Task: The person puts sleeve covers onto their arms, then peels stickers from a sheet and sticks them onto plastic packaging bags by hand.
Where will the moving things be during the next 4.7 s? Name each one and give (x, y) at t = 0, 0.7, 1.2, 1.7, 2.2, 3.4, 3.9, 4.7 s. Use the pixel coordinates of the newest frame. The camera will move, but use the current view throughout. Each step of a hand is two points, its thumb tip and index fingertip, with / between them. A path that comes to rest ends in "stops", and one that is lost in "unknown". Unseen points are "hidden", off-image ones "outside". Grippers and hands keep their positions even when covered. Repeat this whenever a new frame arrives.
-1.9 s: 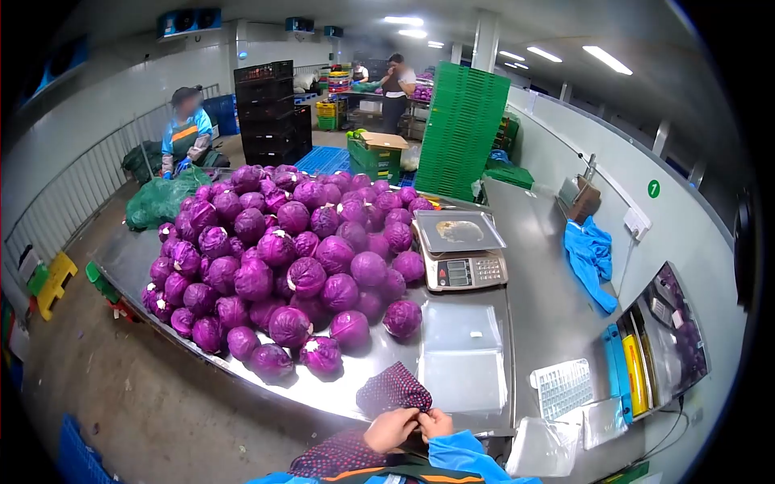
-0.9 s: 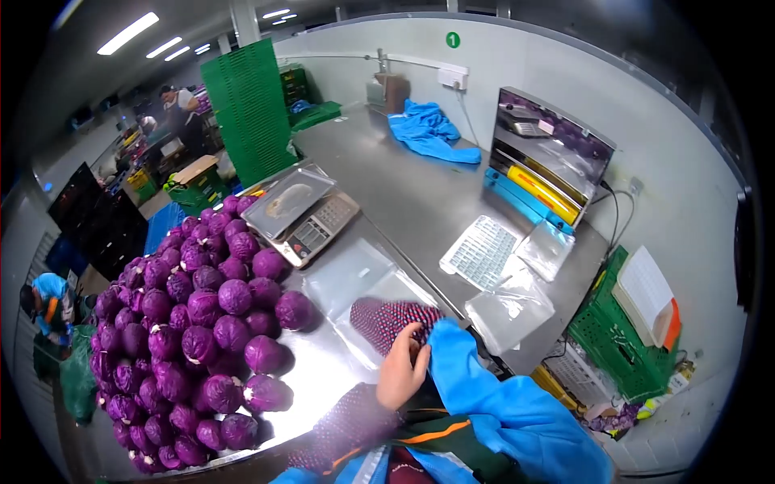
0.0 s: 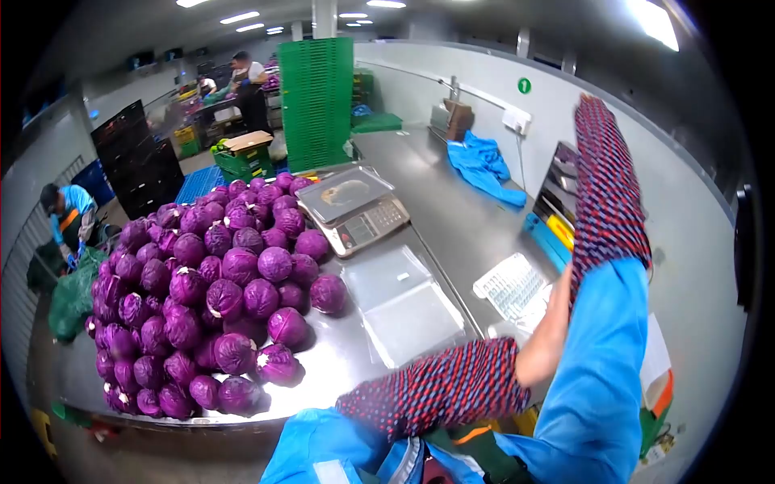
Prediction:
sheet of green and white stickers: (517, 290) (517, 290) (517, 290) (517, 290) (517, 290) (506, 259) (455, 300) (401, 314)
polka-dot sleeve cover: (608, 194) (556, 201) (540, 218) (447, 344) (482, 359) hidden hidden hidden
left hand: (573, 305)/(564, 246) (602, 313)/(639, 263) (528, 353)/(503, 299) (409, 301)/(414, 294) (470, 360)/(467, 352) (471, 250)/(468, 245) (432, 292)/(432, 266) (379, 301)/(388, 288)
right hand: (563, 58)/(582, 58) (515, 115)/(515, 110) (489, 77)/(487, 78) (421, 214)/(417, 213) (458, 273)/(458, 272) (531, 243)/(533, 228) (459, 280)/(458, 279) (408, 295)/(409, 293)

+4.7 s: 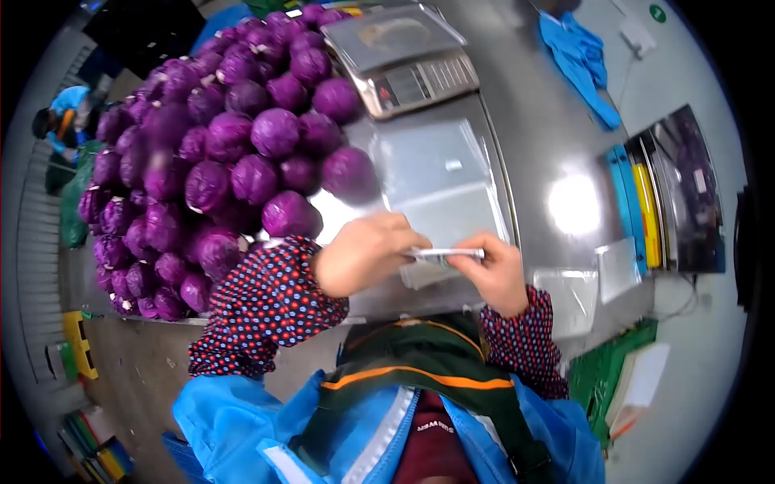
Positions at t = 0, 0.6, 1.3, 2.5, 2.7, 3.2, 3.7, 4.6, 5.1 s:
sheet of green and white stickers: (436, 261) (450, 277) (465, 283) (550, 183) (553, 163) stops
left hand: (407, 261)/(426, 245) (482, 237)/(479, 217) (498, 240)/(495, 219) (538, 141)/(536, 127) (441, 230)/(440, 222) (399, 191)/(398, 191) (417, 160)/(407, 141) (411, 214)/(406, 196) (403, 213)/(393, 208)
right hand: (455, 259)/(458, 254) (521, 228)/(522, 226) (510, 252)/(514, 215) (578, 204)/(577, 211) (497, 220)/(497, 229) (496, 205)/(493, 209) (494, 217)/(491, 219) (536, 213)/(535, 215) (526, 215)/(523, 216)

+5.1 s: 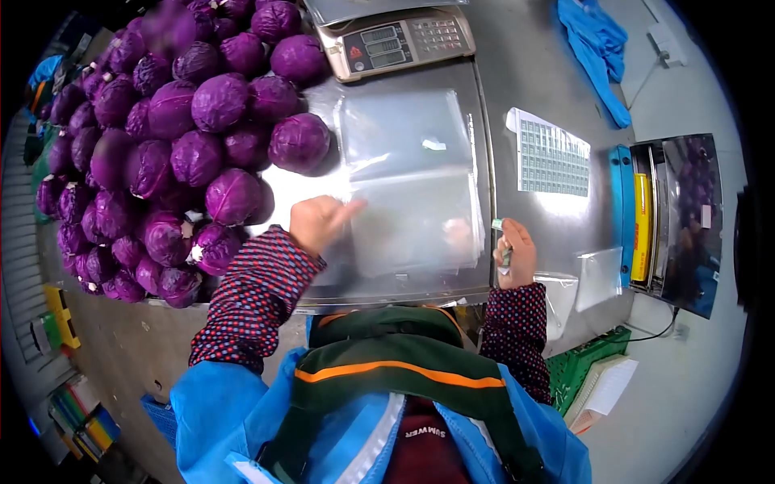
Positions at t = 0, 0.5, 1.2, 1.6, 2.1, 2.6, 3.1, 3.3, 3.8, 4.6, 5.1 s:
sheet of green and white stickers: (551, 155) (551, 155) (551, 155) (551, 155) (551, 155) (551, 155) (551, 155) (551, 155) (549, 158) (509, 207) (496, 273)
stack of clear plastic bags: (412, 184) (406, 181) (408, 182) (407, 182) (406, 179) (406, 177) (403, 183) (403, 181) (403, 155) stops
left hand: (355, 208)/(344, 201) (384, 247)/(385, 240) (375, 219)/(376, 216) (379, 242)/(379, 234) (384, 245)/(381, 234) (361, 169)/(350, 154) (386, 251)/(396, 224) (402, 211)/(392, 204) (411, 160)/(418, 148) (492, 131)/(489, 145) (443, 184)/(449, 159)
right hand: (508, 222)/(504, 222) (441, 210)/(443, 206) (475, 192)/(479, 182) (450, 199)/(454, 187) (465, 202)/(465, 184) (473, 224)/(483, 213) (431, 240)/(438, 219) (433, 222)/(440, 219) (549, 154)/(549, 152) (573, 199)/(565, 177) (564, 291)/(562, 267)

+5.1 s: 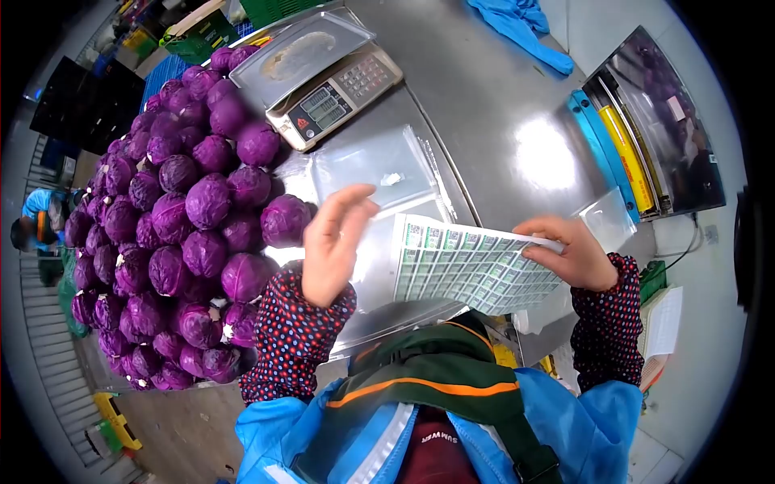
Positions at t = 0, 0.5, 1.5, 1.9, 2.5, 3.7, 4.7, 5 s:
sheet of green and white stickers: (472, 265) (458, 280) (461, 275) (487, 296) (503, 282) (515, 179) stops
left hand: (370, 211)/(369, 190) (383, 268)/(382, 246) (423, 281)/(430, 232) (461, 277)/(471, 257) (477, 261)/(479, 239) (451, 186)/(441, 172) (354, 247)/(354, 246) (375, 272)/(375, 266)
right hand: (530, 254)/(519, 233) (523, 281)/(510, 261) (517, 281)/(513, 268) (515, 276)/(509, 254) (548, 256)/(534, 227) (542, 192)/(541, 198) (456, 208)/(460, 205) (434, 228)/(436, 217)

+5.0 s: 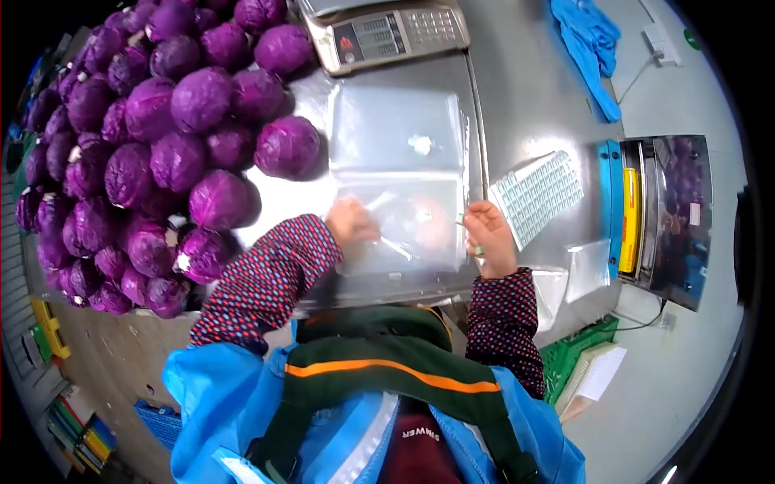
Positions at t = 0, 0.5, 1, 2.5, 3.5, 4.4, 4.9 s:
stack of clear plastic bags: (398, 178) (397, 178) (394, 176) (408, 165) (396, 181) (398, 179) (402, 174)
left hand: (372, 236)/(373, 228) (364, 225)/(361, 220) (348, 203)/(349, 201) (492, 183)/(491, 177) (349, 206)/(347, 194) (351, 182)/(349, 174) (372, 263)/(395, 228)
right hand: (467, 220)/(471, 209) (448, 205)/(454, 197) (457, 210)/(464, 195) (551, 183)/(550, 181) (448, 214)/(447, 216) (480, 216)/(488, 212) (430, 241)/(439, 213)

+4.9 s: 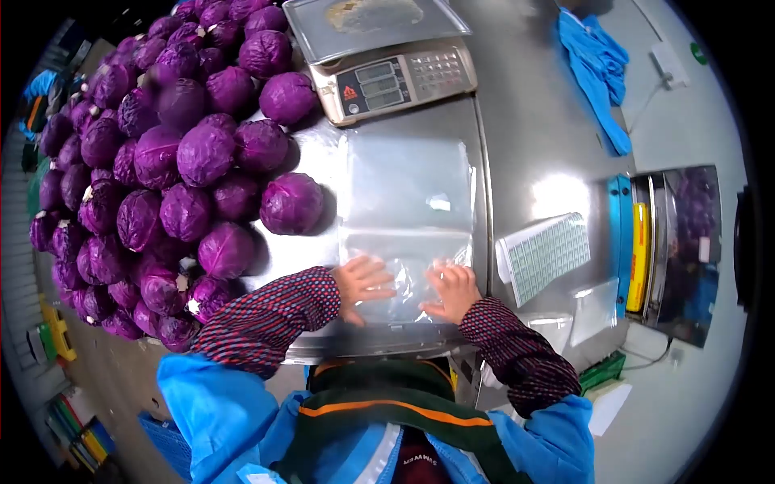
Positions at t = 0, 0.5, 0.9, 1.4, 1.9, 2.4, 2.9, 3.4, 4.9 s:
sheet of green and white stickers: (545, 255) (545, 255) (548, 256) (509, 295) (465, 327) (448, 360) (487, 365) (512, 353) (531, 254)
stack of clear plastic bags: (406, 230) (409, 221) (406, 210) (406, 210) (406, 210) (406, 210) (406, 210) (406, 210) (402, 232)
left hand: (373, 319)/(396, 287) (395, 241)/(387, 252) (525, 256)/(531, 224) (471, 331)/(486, 301) (430, 363)/(474, 339) (442, 396)/(474, 367) (505, 378)/(520, 354) (546, 348)/(556, 328) (374, 264)/(378, 246)
right hand: (431, 297)/(441, 271) (439, 226)/(436, 239) (535, 316)/(526, 318) (596, 311)/(604, 288) (530, 375)/(553, 330) (541, 373)/(544, 366) (581, 371)/(595, 350) (565, 346)/(569, 336) (446, 263)/(450, 260)

